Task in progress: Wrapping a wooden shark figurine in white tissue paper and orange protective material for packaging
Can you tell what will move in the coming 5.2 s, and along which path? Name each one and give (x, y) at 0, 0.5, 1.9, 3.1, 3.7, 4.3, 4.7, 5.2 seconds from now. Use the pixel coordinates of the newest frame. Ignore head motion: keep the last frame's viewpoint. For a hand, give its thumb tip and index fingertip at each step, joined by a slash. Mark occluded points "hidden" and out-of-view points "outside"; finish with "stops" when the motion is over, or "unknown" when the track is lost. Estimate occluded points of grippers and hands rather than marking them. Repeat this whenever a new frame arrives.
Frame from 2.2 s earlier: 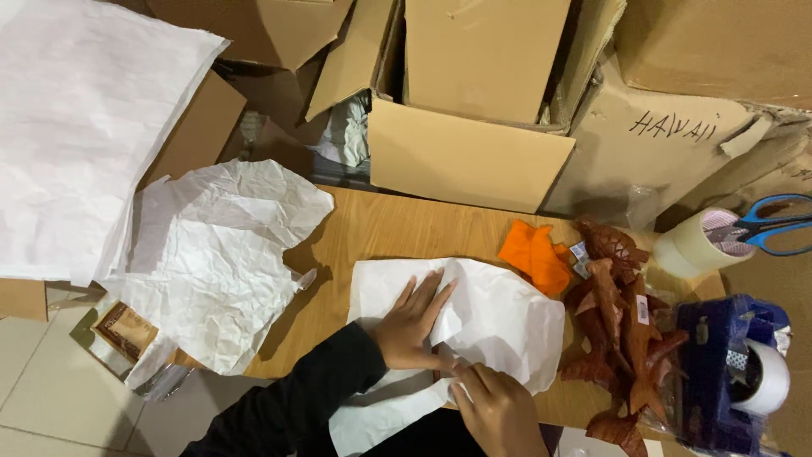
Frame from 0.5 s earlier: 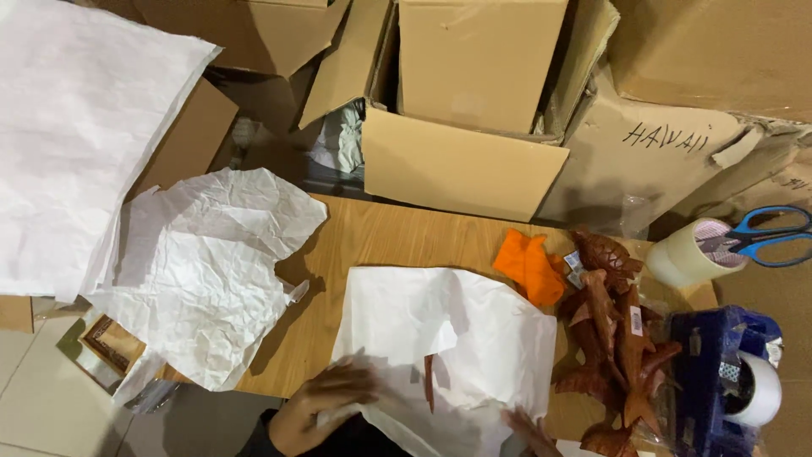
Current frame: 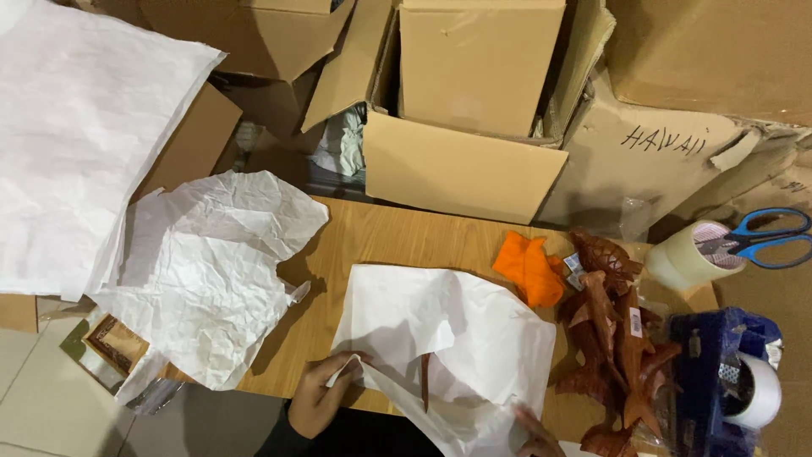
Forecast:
white tissue paper sheet: (444, 353) (446, 341) (443, 333) (443, 334) stops
wooden shark figurine: (425, 377) (425, 377) (424, 353) (423, 351) (424, 351) hidden hidden hidden
left hand: (353, 365)/(371, 361) (346, 355)/(353, 357) (399, 359)/(387, 331) (419, 363)/(425, 326) (421, 364)/(425, 331) (422, 366)/(438, 329) stops

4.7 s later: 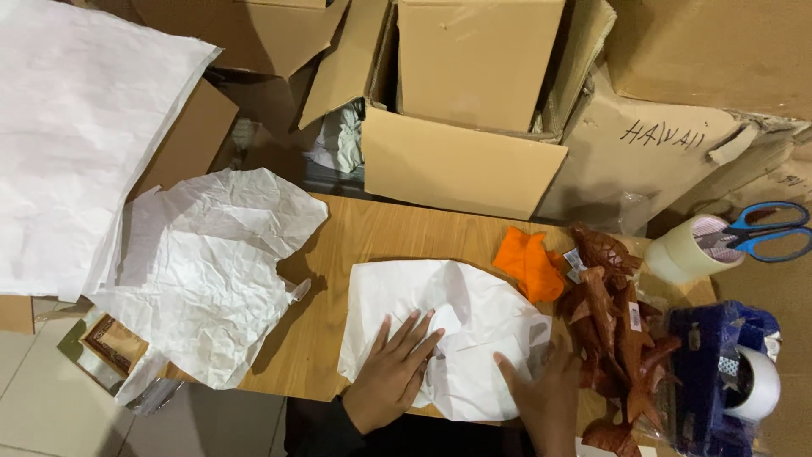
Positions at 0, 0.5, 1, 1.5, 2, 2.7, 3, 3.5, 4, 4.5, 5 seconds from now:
white tissue paper sheet: (449, 339) (447, 337) (418, 327) (404, 318) (402, 324) (401, 318) (400, 323) (404, 328) (408, 350) stops
left hand: (423, 365)/(441, 330) (420, 365)/(441, 330) (420, 368)/(431, 348) (416, 369)/(428, 343) (378, 377)/(390, 354) (408, 395)/(420, 346) (365, 387)/(387, 353) (377, 382)/(380, 349) (372, 387)/(363, 348) (354, 380)/(354, 338) (376, 386)/(362, 341)
right hand: (497, 359)/(561, 333) (523, 377)/(562, 349) (448, 348)/(458, 316) (406, 344)/(397, 319) (405, 364)/(409, 337) (439, 318)/(428, 304) (433, 349)/(444, 322) (446, 361)/(443, 320) (457, 388)/(457, 347) (458, 378)/(454, 347) (449, 361)/(443, 357)

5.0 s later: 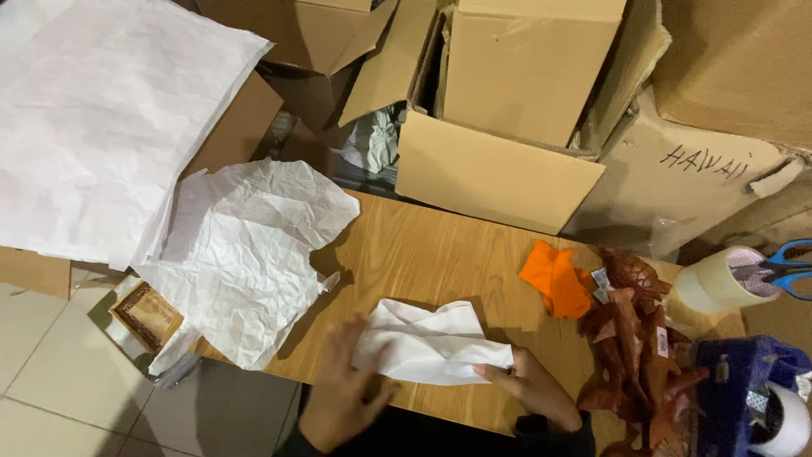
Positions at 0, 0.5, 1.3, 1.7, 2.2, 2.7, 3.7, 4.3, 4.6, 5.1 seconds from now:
white tissue paper sheet: (431, 349) (435, 333) (432, 342) (441, 355) (435, 364) (451, 354) (453, 342) (454, 334) (448, 331) (449, 324)
left hand: (400, 383)/(393, 336) (435, 373)/(443, 334) (443, 352)/(420, 304) (445, 345)/(442, 332) (451, 361)/(457, 334) (466, 353)/(472, 309) (462, 349)/(484, 294) (446, 360)/(478, 309) (429, 347)/(474, 306) (418, 350)/(434, 305)
right hand: (475, 367)/(467, 362) (467, 354)/(486, 319) (459, 396)/(482, 334) (458, 342)/(461, 333) (467, 329)/(472, 331) (483, 316)/(482, 321) (488, 308)/(486, 316) (488, 318)/(488, 319) (484, 326)/(477, 319) (484, 326)/(477, 322)

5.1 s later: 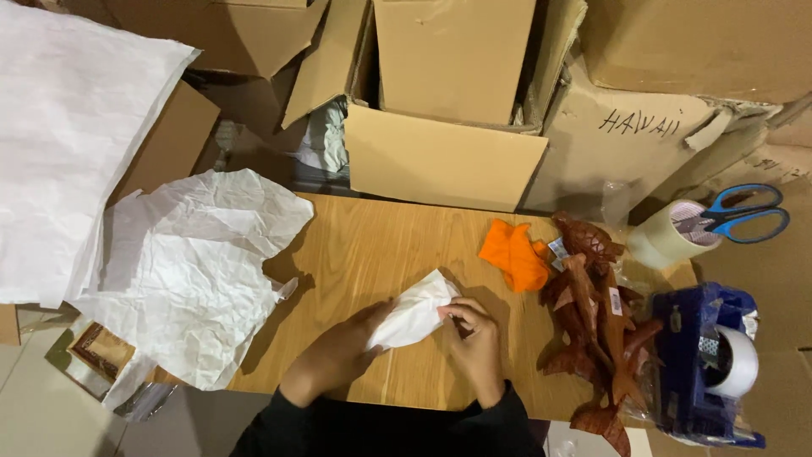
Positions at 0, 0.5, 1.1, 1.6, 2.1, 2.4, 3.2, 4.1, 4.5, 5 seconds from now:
white tissue paper sheet: (410, 317) (398, 319) (398, 313) (417, 321) (424, 328) (434, 322) (443, 320) (440, 322) stops
left hand: (382, 349)/(393, 301) (362, 349)/(363, 324) (361, 338)/(364, 318) (388, 354)/(386, 302) (388, 383)/(446, 311) (400, 354)/(454, 296) (422, 356)/(452, 304) (406, 348)/(455, 302) stops
right hand: (444, 314)/(437, 312) (447, 318)/(439, 313) (439, 307)/(456, 295) (454, 297)/(465, 273) (462, 302)/(470, 274) (473, 294)/(488, 269) outside (762, 437)/(748, 442) (755, 454)/(747, 447) (729, 442)/(727, 442)

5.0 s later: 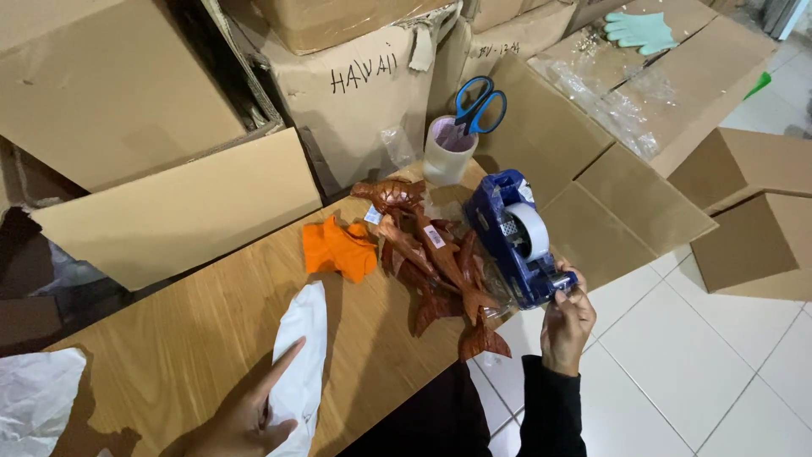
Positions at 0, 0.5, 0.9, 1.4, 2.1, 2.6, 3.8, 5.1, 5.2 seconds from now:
piece of clear tape: hidden hidden hidden (561, 287) (500, 322) (334, 326) (335, 302) hidden hidden
right hand: (559, 292)/(559, 292) (574, 288)/(570, 288) (572, 290)/(570, 301) (570, 288)/(567, 281) (514, 323)/(505, 331) (329, 337)/(337, 307) (345, 304)/(341, 306) (311, 303)/(335, 270) (314, 303)/(327, 286)

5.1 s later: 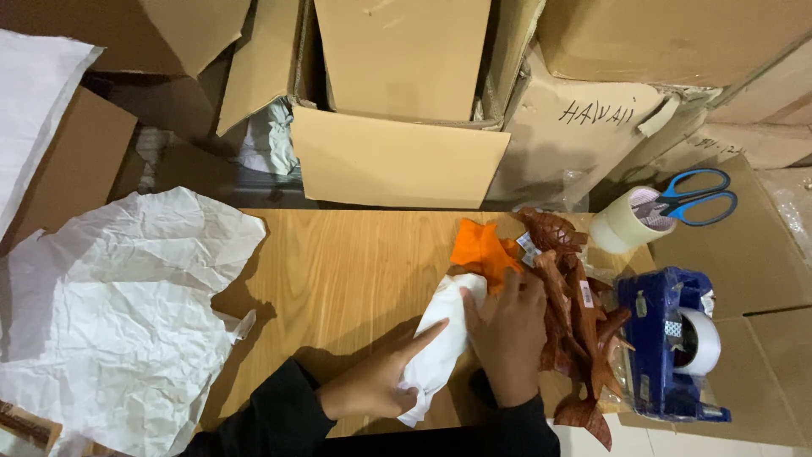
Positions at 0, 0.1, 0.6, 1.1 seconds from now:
right hand: (465, 292)/(497, 275) (466, 293)/(475, 284) (462, 283)/(459, 280) (471, 287)/(478, 302)

